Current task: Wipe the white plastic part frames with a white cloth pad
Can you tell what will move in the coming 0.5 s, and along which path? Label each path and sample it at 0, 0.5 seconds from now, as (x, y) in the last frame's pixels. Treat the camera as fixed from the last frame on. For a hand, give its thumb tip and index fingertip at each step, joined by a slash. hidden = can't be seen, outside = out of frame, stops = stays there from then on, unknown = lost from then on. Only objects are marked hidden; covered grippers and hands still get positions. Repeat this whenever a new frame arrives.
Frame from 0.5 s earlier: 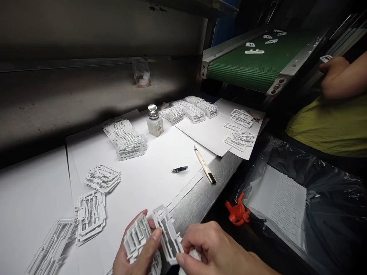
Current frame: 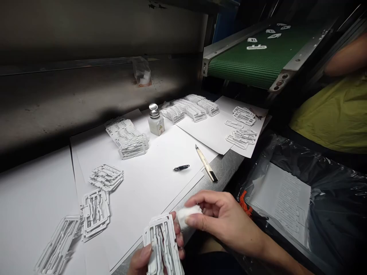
single white plastic frame: (168, 239) (165, 247)
right hand: (186, 220)/(184, 211) (182, 220)/(175, 210)

